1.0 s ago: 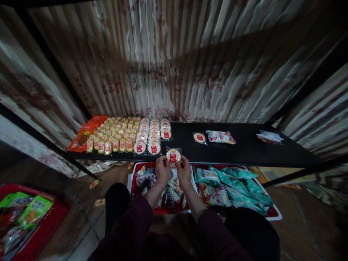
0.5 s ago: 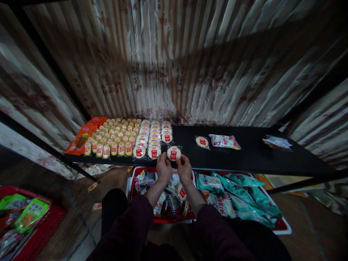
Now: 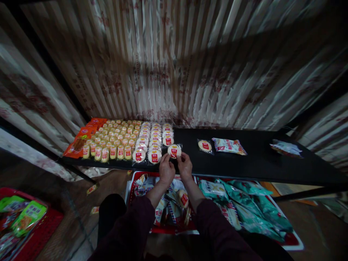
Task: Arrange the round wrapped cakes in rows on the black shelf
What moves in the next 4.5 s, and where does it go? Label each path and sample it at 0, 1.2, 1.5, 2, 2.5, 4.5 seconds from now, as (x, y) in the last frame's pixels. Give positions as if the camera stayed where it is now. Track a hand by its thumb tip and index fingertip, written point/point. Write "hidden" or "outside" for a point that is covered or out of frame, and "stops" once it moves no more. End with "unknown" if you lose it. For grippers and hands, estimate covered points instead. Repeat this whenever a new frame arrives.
round wrapped cake with red label: (175, 152) (169, 145) stops
left hand: (169, 163)/(171, 155) (170, 157)/(171, 149) stops
right hand: (179, 155)/(180, 153) (173, 150)/(174, 147) (173, 150)/(174, 145) (173, 150)/(173, 145) (174, 151)/(174, 146) (179, 189)/(174, 185)

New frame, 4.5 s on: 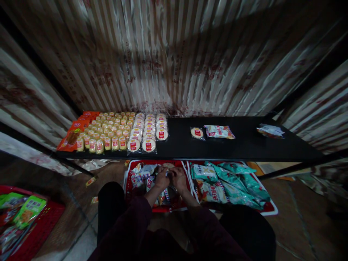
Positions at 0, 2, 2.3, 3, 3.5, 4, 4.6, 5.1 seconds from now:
round wrapped cake with red label: (169, 170) (164, 184) (164, 186) (164, 184) stops
right hand: (173, 173)/(169, 171) (169, 185)/(168, 182) (169, 184)/(170, 179) (168, 186)/(170, 182) (170, 186)/(172, 182) (170, 184)/(172, 180) (172, 181)/(174, 179) (169, 182)/(168, 180)

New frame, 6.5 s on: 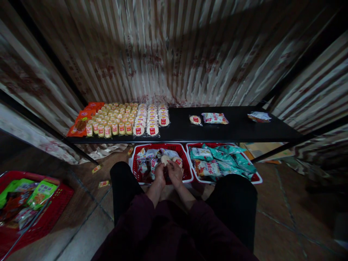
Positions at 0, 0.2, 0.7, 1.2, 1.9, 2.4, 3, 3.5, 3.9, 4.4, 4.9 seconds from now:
round wrapped cake with red label: (165, 160) (166, 159) (170, 160) (171, 159) (172, 155) (170, 147) (170, 138) (169, 130) (168, 127) stops
left hand: (165, 163)/(165, 163) (165, 161)/(166, 161) (170, 166)/(168, 161) (169, 166)/(167, 157) (166, 162)/(167, 155) (164, 154)/(165, 148) (163, 145)/(166, 138) (164, 139)/(165, 130) stops

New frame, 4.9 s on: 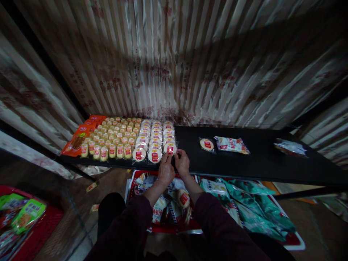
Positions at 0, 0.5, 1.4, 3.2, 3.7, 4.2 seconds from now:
left hand: (169, 167)/(172, 155) (171, 167)/(173, 156) (171, 167)/(174, 156) (179, 208)/(183, 203) (181, 214)/(181, 204) (176, 218)/(179, 209)
right hand: (176, 154)/(176, 151) (174, 154)/(176, 148) (175, 156)/(176, 149) (184, 201)/(182, 196) (183, 204)/(180, 197) (178, 198)/(178, 193)

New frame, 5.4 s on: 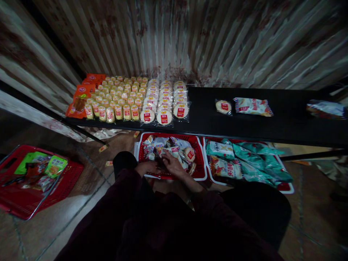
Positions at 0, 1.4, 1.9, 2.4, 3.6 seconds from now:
white snack packet with striped edges: (162, 157) (168, 164) (165, 160) (167, 156) (168, 164)
right hand: (164, 160)/(162, 150) (181, 161)/(186, 164) (170, 165)/(168, 160) (177, 166)/(174, 164) (177, 167)/(175, 167)

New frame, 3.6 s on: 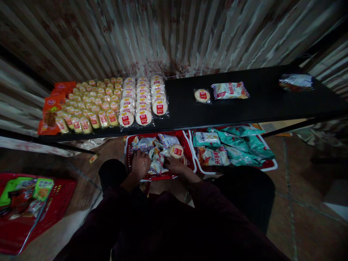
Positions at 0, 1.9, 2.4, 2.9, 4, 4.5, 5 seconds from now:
round wrapped cake with red label: (176, 152) hidden hidden hidden hidden hidden (174, 161)
white snack packet with striped edges: (157, 164) (141, 164) stops
left hand: (149, 159)/(148, 159) (151, 154)/(152, 146) (150, 149)/(149, 145) (157, 152)/(156, 142) (175, 169)/(173, 165) (171, 165)/(170, 165) (166, 158)/(167, 161)
right hand: (166, 165)/(165, 165) (167, 145)/(169, 140) unknown

